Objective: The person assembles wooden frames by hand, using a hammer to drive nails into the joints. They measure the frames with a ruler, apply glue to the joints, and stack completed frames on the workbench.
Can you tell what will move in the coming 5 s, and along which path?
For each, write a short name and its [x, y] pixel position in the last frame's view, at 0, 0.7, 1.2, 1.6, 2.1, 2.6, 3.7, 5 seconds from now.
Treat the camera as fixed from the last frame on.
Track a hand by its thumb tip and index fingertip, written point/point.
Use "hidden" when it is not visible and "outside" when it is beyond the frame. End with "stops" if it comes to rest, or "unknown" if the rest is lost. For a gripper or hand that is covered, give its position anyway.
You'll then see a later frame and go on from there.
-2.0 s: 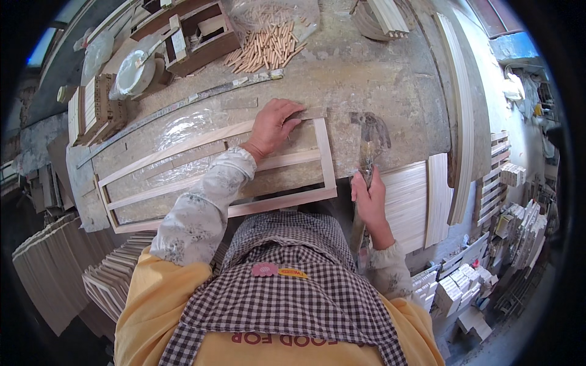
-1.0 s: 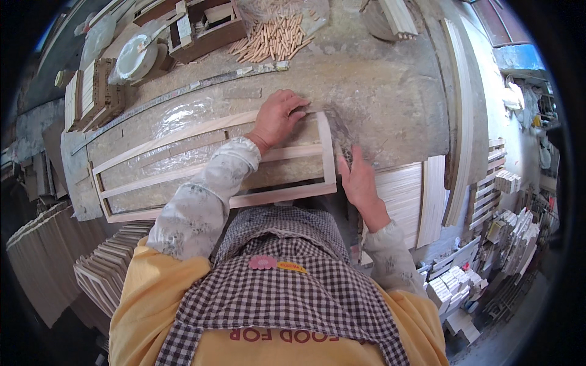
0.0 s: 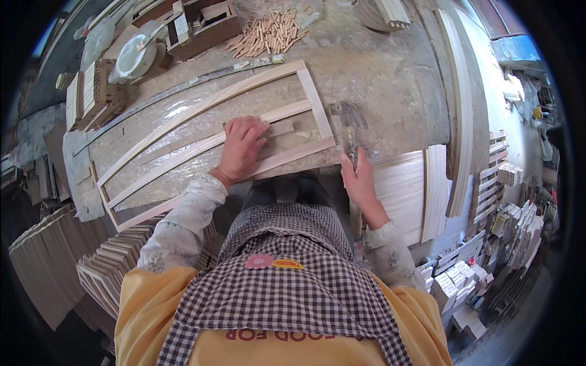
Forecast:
wooden frame with three rails: [211, 143] [213, 140] [212, 142] [212, 141] [210, 142] [204, 148] [186, 131] [185, 122]
claw hammer: [353, 156] [366, 176] [369, 170] [355, 173] [401, 139] [395, 137] [400, 131] [406, 106]
small flat wooden block: [277, 129] [320, 145] [321, 144] [320, 145] [251, 151] hidden hidden hidden
left hand: [262, 143]/[269, 127] [309, 158]/[316, 145] [310, 159]/[315, 144] [310, 159]/[317, 144] [241, 165]/[242, 153] [218, 190]/[213, 180] [258, 115]/[258, 82] [337, 83]/[329, 75]
right hand: [343, 156]/[348, 155] [358, 182]/[360, 184] [360, 182]/[363, 177] [348, 184]/[355, 174] [394, 142]/[407, 134] [304, 165]/[296, 141] [396, 138]/[411, 134] [396, 120]/[411, 105]

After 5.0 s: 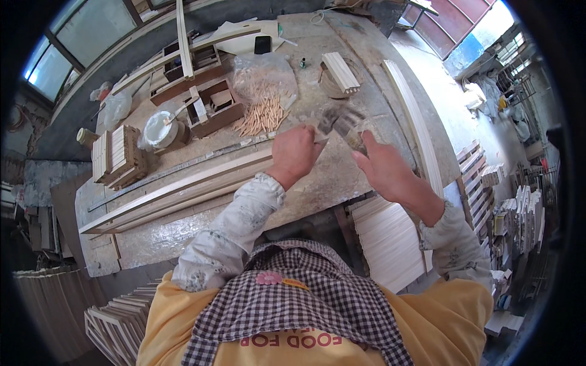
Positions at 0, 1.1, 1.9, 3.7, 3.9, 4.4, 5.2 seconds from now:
wooden frame with three rails: [206, 186] [214, 184] [211, 222] [223, 217] stops
claw hammer: [359, 144] [373, 157] [370, 165] stops
long metal ruler: [183, 167] [183, 167] [178, 170] [204, 226] [207, 226] [243, 236] [233, 225]
left hand: [316, 145]/[310, 140] [222, 185]/[218, 159] [232, 255]/[224, 247] [161, 231]/[168, 234] [161, 232]/[167, 235] [152, 234]/[157, 239] [149, 232]/[152, 241]
right hand: [356, 155]/[364, 143] [369, 165]/[376, 152] [233, 154]/[232, 145] [290, 230]/[294, 230] [289, 231]/[293, 231] [294, 234]/[297, 231] [339, 203]/[338, 201]

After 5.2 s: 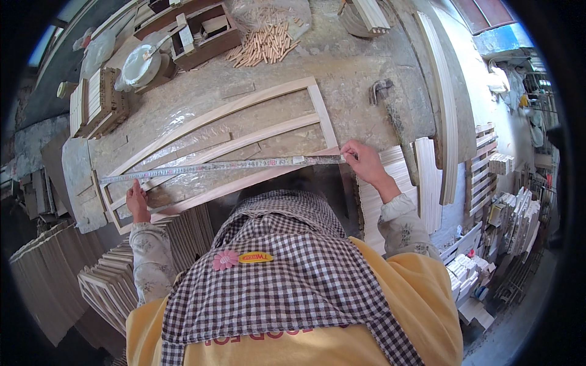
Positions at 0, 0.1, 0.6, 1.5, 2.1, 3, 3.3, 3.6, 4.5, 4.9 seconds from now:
wooden frame with three rails: [220, 150] [220, 150] [220, 150] [220, 150] [220, 150] [220, 150] [220, 150] [220, 150] [187, 155] [69, 244]
long metal ruler: [224, 165] [224, 166] [225, 166] [231, 172] [237, 167] [227, 156] [226, 157] [223, 159] [138, 120] [138, 116]
left hand: [134, 178]/[137, 187] [134, 178]/[137, 188] [135, 180]/[140, 187] [149, 218]/[149, 215] [146, 219]/[151, 218] [144, 225]/[150, 225] [144, 224]/[150, 225] [149, 222]/[151, 223] [186, 161]/[183, 153] [69, 243]/[61, 232]
right hand: [346, 155]/[345, 152] [346, 156]/[345, 153] [347, 156]/[346, 154] [369, 118]/[372, 112] [354, 98]/[351, 92] [322, 82]/[321, 81] [323, 82]/[322, 82] [321, 78]/[323, 77] [305, 43]/[302, 28] [301, 31]/[307, 23]

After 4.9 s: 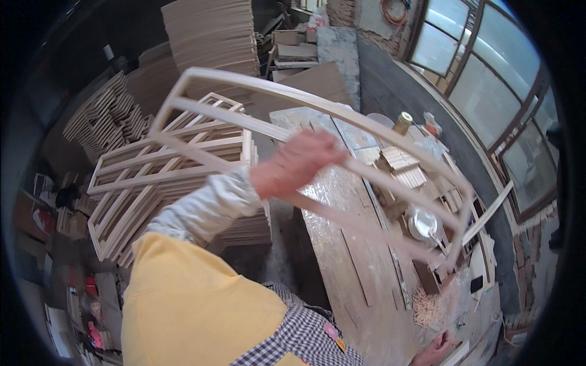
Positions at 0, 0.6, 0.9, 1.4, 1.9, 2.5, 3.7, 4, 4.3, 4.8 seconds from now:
wooden frame with three rails: [316, 151] [153, 155] [152, 159] [247, 145] stops
long metal ruler: [377, 210] [370, 191] [370, 194] [378, 221] stops
thin flat wooden strip: [357, 267] [357, 267] [357, 267] [357, 267] [357, 267] [358, 265] [384, 236] stops
left hand: [325, 161]/[340, 156] [145, 153]/[146, 152] [140, 157]/[142, 156] [255, 149]/[262, 136] [338, 316]/[349, 316] [352, 279]/[356, 277] outside outside outside outside
right hand: [441, 335]/[444, 334] [402, 293]/[408, 286] [393, 297]/[397, 292] [377, 347]/[386, 344] outside outside outside outside outside outside

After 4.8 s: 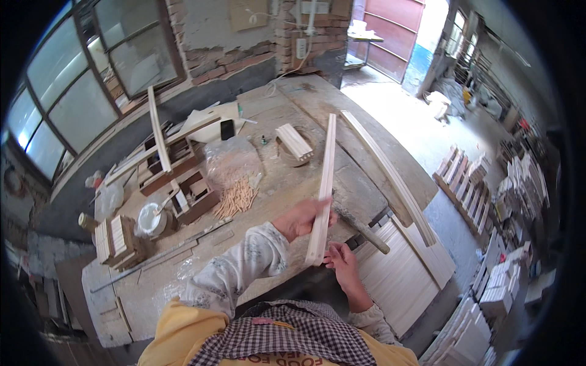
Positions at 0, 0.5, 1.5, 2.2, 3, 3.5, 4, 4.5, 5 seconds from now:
claw hammer: [357, 226] [357, 226] [357, 226] [357, 226] [354, 200] [360, 191] stops
long wooden rail: [322, 192] [278, 227] [236, 285] [220, 290] [244, 271] [242, 260] stops
long wooden rail: [329, 192] [275, 223] [335, 111] [223, 282] [243, 267] [240, 255] stops
long wooden slat: [157, 130] [157, 130] [157, 130] [157, 130] [157, 130] [157, 130] [162, 135] [115, 158] [85, 284]
short doweled wooden crosspiece: hidden hidden hidden hidden hidden [310, 148] [325, 136] [293, 152] [172, 230]
short doweled wooden crosspiece: hidden hidden hidden hidden hidden [314, 145] [329, 132] [298, 148] [178, 224]
left hand: [329, 200]/[332, 207] [247, 282]/[249, 273] [191, 314]/[193, 299] [239, 295]/[230, 273] [233, 281]/[230, 268] [230, 256]/[218, 233] [170, 157]/[169, 166] [123, 180]/[132, 183] [85, 282]/[91, 276]
right hand: [330, 248]/[328, 245] [299, 237]/[313, 212] [339, 203]/[343, 184] [265, 272]/[256, 266] [354, 209]/[362, 201] [318, 147]/[327, 134] [328, 140]/[332, 134] [297, 154]/[292, 155] [176, 249]/[176, 239]

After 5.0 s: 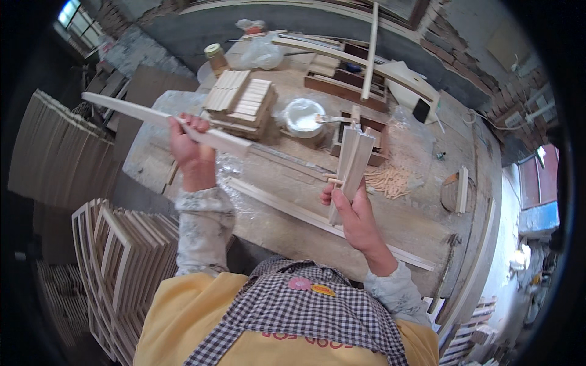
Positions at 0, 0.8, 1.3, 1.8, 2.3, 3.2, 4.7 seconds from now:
long wooden slat: [169, 122] [204, 140] [292, 195] [368, 309] [341, 307] [337, 308] [333, 286]
short doweled wooden crosspiece: [346, 169] [310, 199] [385, 284] [359, 310] [350, 301] [337, 287] [243, 190]
short doweled wooden crosspiece: [358, 172] [322, 204] [389, 289] [380, 322] [348, 299] [318, 311] [410, 353]
left hand: [170, 118]/[185, 118] [207, 133]/[225, 138] [278, 185]/[309, 178] [353, 299]/[358, 294] [332, 302]/[339, 298] [309, 302]/[314, 298] [307, 270]/[326, 252]
right hand: [333, 192]/[338, 178] [288, 218]/[302, 208] [373, 290]/[367, 281] [371, 324]/[373, 323] [345, 311]/[350, 306] [322, 317]/[328, 312] [330, 287]/[342, 277]

